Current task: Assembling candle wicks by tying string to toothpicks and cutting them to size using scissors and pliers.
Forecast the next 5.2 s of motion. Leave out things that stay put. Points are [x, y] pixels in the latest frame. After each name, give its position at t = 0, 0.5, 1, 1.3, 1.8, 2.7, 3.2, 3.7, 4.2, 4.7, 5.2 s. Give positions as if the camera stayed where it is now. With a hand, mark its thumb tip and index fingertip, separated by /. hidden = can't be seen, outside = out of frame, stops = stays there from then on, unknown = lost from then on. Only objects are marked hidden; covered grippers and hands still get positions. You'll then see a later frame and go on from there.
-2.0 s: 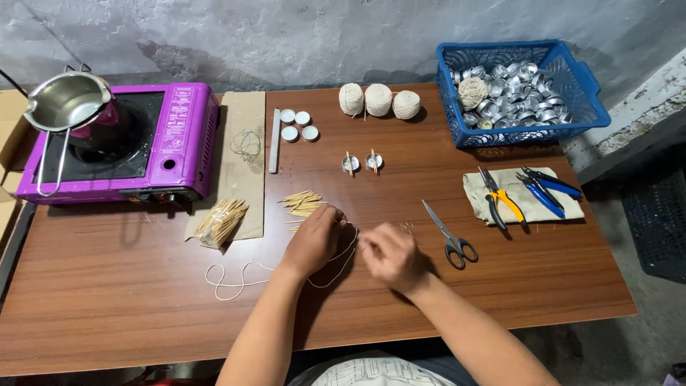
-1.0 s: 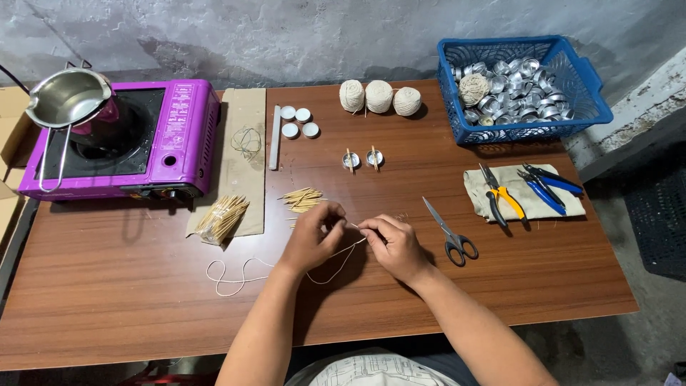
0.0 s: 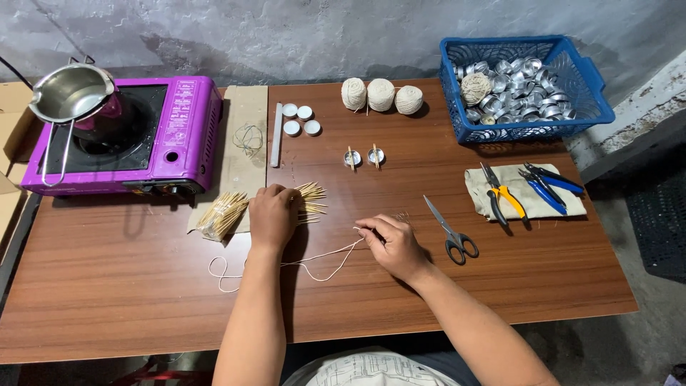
pair of wooden toothpicks: hidden hidden hidden [317, 195] [331, 205] [355, 223] [360, 220] stops
left hand: [296, 201]/[297, 198] [297, 202]/[297, 200] [295, 200]/[296, 198] [320, 201]/[320, 196] [294, 200]/[295, 198] [352, 229]/[355, 222] [363, 231]/[364, 222] [366, 233]/[369, 226] [365, 228]/[364, 220] stops
right hand: [360, 228]/[355, 224] [359, 230]/[355, 225] [359, 231]/[355, 226] [361, 229]/[354, 222] [359, 230]/[354, 224] [371, 221]/[365, 208] [383, 215]/[379, 210] [377, 218]/[378, 217] [365, 228]/[361, 224] [381, 219]/[375, 215] [388, 213]/[381, 208]

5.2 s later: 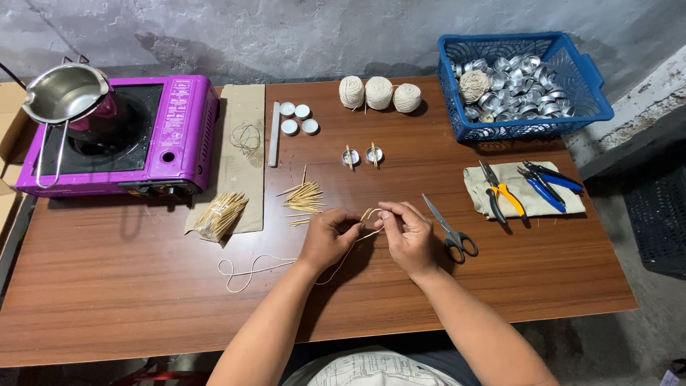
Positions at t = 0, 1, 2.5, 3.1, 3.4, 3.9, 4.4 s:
right hand: [387, 211]/[379, 206] [382, 210]/[382, 207] [367, 222]/[367, 219] [365, 220]/[365, 209] [367, 218]/[362, 217] [369, 218]/[363, 217] [359, 225]/[355, 220]

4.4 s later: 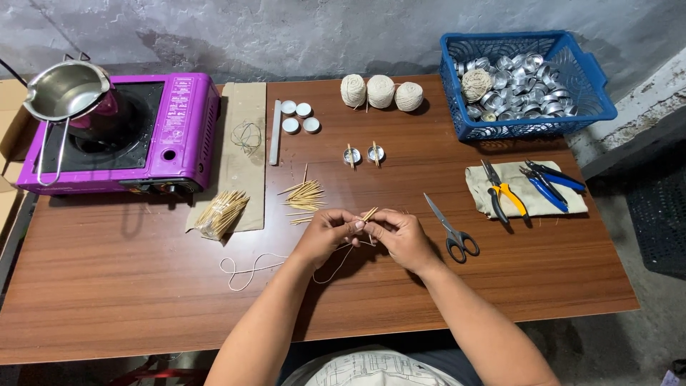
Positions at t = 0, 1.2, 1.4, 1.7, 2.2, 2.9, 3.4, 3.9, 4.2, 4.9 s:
right hand: [361, 224]/[357, 218] [372, 216]/[366, 216] [370, 217]/[367, 220] [369, 219]/[367, 227] [366, 223]/[363, 225] [370, 217]/[368, 222] [377, 216]/[370, 212] [376, 217]/[372, 215] [408, 204]/[402, 199] [458, 248]/[458, 228]

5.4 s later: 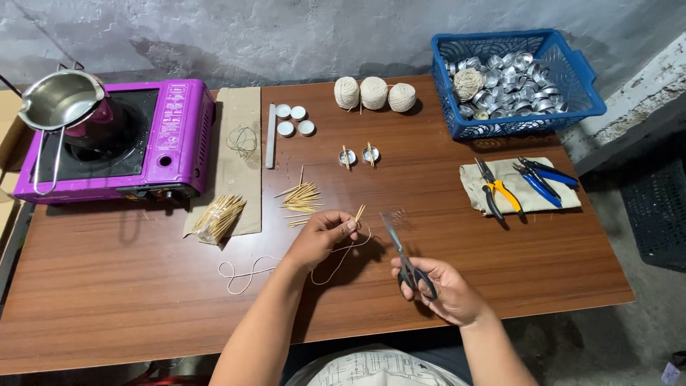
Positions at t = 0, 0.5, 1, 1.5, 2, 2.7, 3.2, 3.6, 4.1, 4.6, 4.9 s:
pair of wooden toothpicks: [359, 214] [361, 217] [360, 218] [352, 207] [355, 207] [359, 209] [374, 226] [377, 234] stops
black-handled scissors: [405, 261] [391, 264] [390, 263] [448, 220] [453, 223] stops
thin wire strand: [398, 217] [398, 217] [398, 217] [398, 217] [398, 217] [399, 233] [399, 244] [393, 249] [392, 252] [388, 253] [386, 257]
left hand: [357, 224]/[356, 234] [358, 226]/[358, 235] [358, 227]/[359, 236] [353, 214]/[355, 218] [354, 215]/[357, 218] [357, 217]/[359, 219] [371, 234]/[373, 237] [376, 241]/[377, 244] stops
right hand: [419, 285]/[393, 264] [407, 282]/[381, 271] [401, 282]/[381, 267] [443, 243]/[453, 225] [452, 241]/[451, 230] [388, 224]/[386, 228] [392, 220]/[386, 214] [387, 227]/[380, 223] [386, 232]/[377, 225] [380, 239]/[380, 234] [373, 243]/[379, 235]

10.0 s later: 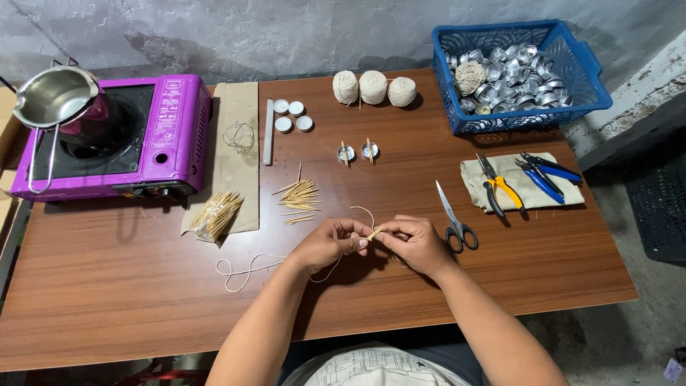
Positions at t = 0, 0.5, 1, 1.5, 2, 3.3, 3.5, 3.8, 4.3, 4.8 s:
left hand: [369, 243]/[374, 233] [369, 243]/[374, 239] [369, 243]/[372, 232] [366, 234]/[372, 222] [366, 236]/[373, 223] [367, 237]/[375, 225] [370, 240]/[379, 229] [369, 236]/[375, 219] [371, 237]/[375, 224] [372, 239]/[374, 234]

